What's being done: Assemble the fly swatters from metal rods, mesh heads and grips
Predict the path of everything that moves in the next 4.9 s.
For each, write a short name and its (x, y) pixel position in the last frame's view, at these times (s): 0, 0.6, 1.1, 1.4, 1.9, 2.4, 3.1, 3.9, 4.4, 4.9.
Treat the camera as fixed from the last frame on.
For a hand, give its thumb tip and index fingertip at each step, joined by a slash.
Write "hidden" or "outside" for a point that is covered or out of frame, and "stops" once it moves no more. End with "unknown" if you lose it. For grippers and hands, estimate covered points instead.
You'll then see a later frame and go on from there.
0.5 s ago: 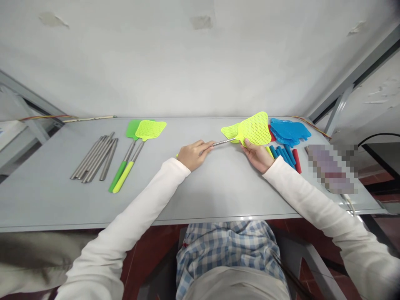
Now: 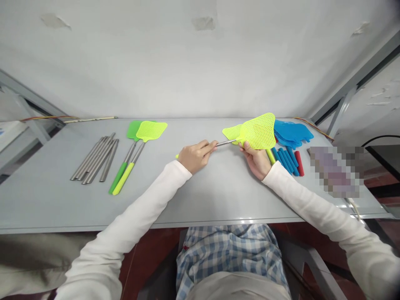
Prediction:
yellow mesh swatter head: (258, 133) (256, 125) (240, 114) (189, 117) (169, 130) (152, 125) stops
metal rod with yellow grip: (211, 147) (211, 146) (203, 141) (163, 149) (151, 160) (138, 157) stops
metal rod: hidden hidden hidden hidden hidden hidden hidden (124, 138) (203, 141) (203, 143)
yellow grip: (271, 156) (271, 156) (271, 156) (271, 156) (271, 156) (271, 156) (270, 156) (269, 156) (240, 152) (237, 147)
left hand: (214, 148)/(217, 144) (214, 147)/(217, 143) (202, 143)/(203, 140) (166, 150)/(166, 143) (154, 162)/(149, 151) (155, 164)/(156, 151) (112, 154)/(114, 151) (131, 147)/(132, 142) (206, 142)/(205, 140) (205, 144)/(204, 142)
right hand: (244, 142)/(244, 140) (253, 131)/(250, 123) (243, 141)/(239, 134) (240, 149)/(237, 149) (241, 155)/(235, 157) (241, 156)/(234, 159) (267, 144)/(260, 145) (267, 157)/(266, 152) (243, 155)/(246, 152) (239, 150)/(241, 148)

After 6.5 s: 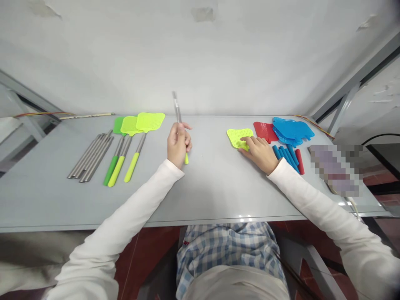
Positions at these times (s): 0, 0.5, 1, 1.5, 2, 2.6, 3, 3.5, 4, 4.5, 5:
metal rod: (179, 115) (217, 149) (218, 147) (218, 147) (218, 147) (212, 145) (212, 148) (212, 149) (213, 149) (212, 147) (176, 129)
yellow grip: (186, 155) (179, 153) (177, 154) (177, 156) (178, 157) (171, 151) (169, 152) (167, 152) (167, 154) (167, 153) (160, 152)
yellow mesh swatter head: (239, 137) (243, 129) (255, 127) (257, 133) (257, 136) (249, 139) (249, 142) (249, 144) (249, 144) (247, 140) (191, 97)
left hand: (188, 124)/(191, 132) (213, 152)/(215, 150) (212, 151)/(214, 148) (212, 151)/(212, 147) (214, 152)/(217, 146) (207, 148)/(209, 144) (208, 151)/(210, 145) (208, 150)/(211, 146) (209, 152)/(210, 147) (207, 149)/(208, 145) (174, 141)/(172, 128)
right hand: (241, 147)/(242, 142) (254, 139)/(254, 133) (243, 144)/(243, 140) (242, 146)/(241, 140) (239, 149)/(238, 145) (249, 140)/(247, 133) (245, 146)/(244, 140) (244, 147)/(243, 142) (244, 149)/(243, 143) (247, 142)/(247, 135) (256, 140)/(256, 132)

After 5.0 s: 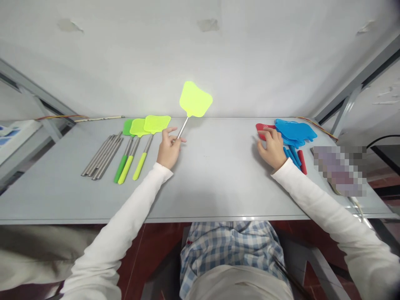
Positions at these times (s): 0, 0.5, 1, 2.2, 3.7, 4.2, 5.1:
metal rod: (182, 129) (163, 139) (165, 141) (160, 145) stops
yellow grip: (167, 152) (161, 151) (162, 153) (148, 167) stops
yellow mesh swatter head: (196, 100) (164, 114) (173, 122) stops
red mesh swatter head: (265, 130) (265, 131) (250, 134) stops
metal rod: hidden hidden hidden hidden (210, 141) (209, 143) (196, 133)
blue grip: hidden hidden (279, 153) (272, 157) (244, 142) (238, 149) (216, 151)
left hand: (179, 141)/(178, 129) (165, 155)/(163, 139) (163, 156)/(161, 145) unknown
right hand: (259, 141)/(258, 133) (259, 145)/(261, 136) (249, 149)/(246, 141) (271, 161)/(268, 150) (249, 146)/(245, 143) (242, 152)/(238, 149) (248, 147)/(250, 135)

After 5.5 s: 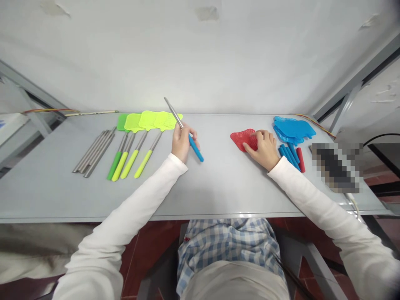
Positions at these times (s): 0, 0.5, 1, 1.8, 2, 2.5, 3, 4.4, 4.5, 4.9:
red mesh swatter head: (244, 139) (245, 140) (251, 129) (254, 127) (254, 128) (254, 126) (256, 125) (255, 140) stops
metal rod: (174, 112) (219, 137) (224, 147) (224, 139) (224, 140) (223, 139) (222, 138) (221, 145) stops
blue grip: (196, 149) (188, 150) (180, 151) (192, 148) (192, 149) (190, 149) (188, 149) (173, 149) stops
left hand: (191, 122)/(189, 129) (211, 143)/(212, 137) (215, 150)/(216, 146) (213, 144)/(213, 142) (213, 144)/(213, 143) (212, 144)/(212, 142) (211, 143)/(211, 141) (214, 147)/(214, 144) stops
right hand: (244, 144)/(251, 137) (245, 143)/(258, 129) (259, 130)/(259, 127) (254, 134)/(253, 131) (253, 134)/(252, 131) (251, 135)/(250, 132) (251, 137)/(250, 131) (255, 134)/(256, 132) stops

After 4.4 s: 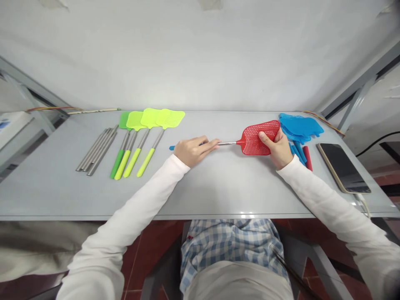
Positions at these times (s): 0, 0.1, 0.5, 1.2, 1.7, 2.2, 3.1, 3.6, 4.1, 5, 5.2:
red mesh swatter head: (260, 138) (260, 138) (259, 139) (254, 142) (203, 116) (184, 122) (180, 122) stops
metal rod: (224, 143) (224, 143) (224, 144) (222, 148) (184, 131) (179, 135) (174, 138) stops
blue grip: (175, 148) (174, 148) (174, 148) (157, 157) (147, 161) hidden hidden (161, 175) stops
metal rod: hidden hidden hidden hidden hidden hidden hidden hidden hidden (190, 128) (214, 140)
blue grip: hidden hidden hidden hidden hidden hidden hidden (279, 148) (276, 147) (254, 143) (252, 143)
left hand: (217, 145)/(217, 142) (217, 145)/(217, 142) (218, 146)/(218, 143) (211, 153)/(217, 145) (181, 137)/(183, 132) (180, 147)/(179, 141) (180, 157)/(181, 147) (110, 150)/(108, 145) unknown
right hand: (260, 132)/(261, 130) (260, 132)/(261, 130) (259, 134)/(259, 130) (254, 136)/(255, 133) (277, 131)/(277, 129) (277, 140)/(277, 139) (277, 148)/(267, 145) (274, 148)/(271, 144) (276, 150)/(273, 146) (253, 145)/(251, 143) (252, 145)/(250, 143)

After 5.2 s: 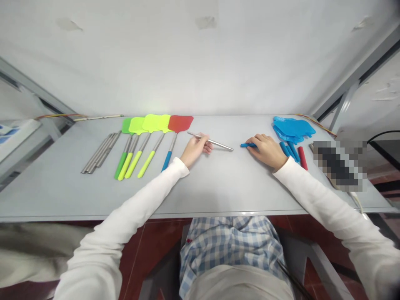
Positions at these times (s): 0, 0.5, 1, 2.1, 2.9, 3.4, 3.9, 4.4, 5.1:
red mesh swatter head: (180, 123) (180, 123) (176, 106) (150, 96) (184, 112) (167, 117) (147, 126) (167, 133) (188, 102)
metal rod: (173, 142) (173, 142) (180, 137) (199, 136) (213, 151) (213, 147) (210, 139) (210, 135) (193, 133)
blue grip: (167, 161) (176, 163) (182, 164) (230, 161) (273, 150) stops
metal rod: (211, 141) (229, 132) stops
blue grip: (249, 145) (249, 145) hidden (259, 145) stops
red grip: (302, 157) (302, 157) (302, 157) (302, 157) (285, 145) (277, 139) (237, 145) (232, 137) (195, 161)
left hand: (212, 135)/(207, 141) (198, 139)/(196, 146) (184, 140)/(182, 140) (178, 111)/(174, 123) (207, 125)/(203, 129) (194, 123)/(190, 138) (179, 122)/(177, 138) (198, 123)/(201, 135) (201, 138)/(195, 129)
right hand: (249, 146)/(247, 144) (246, 147)/(242, 138) (241, 143)/(235, 140) (229, 162)/(238, 172) unknown

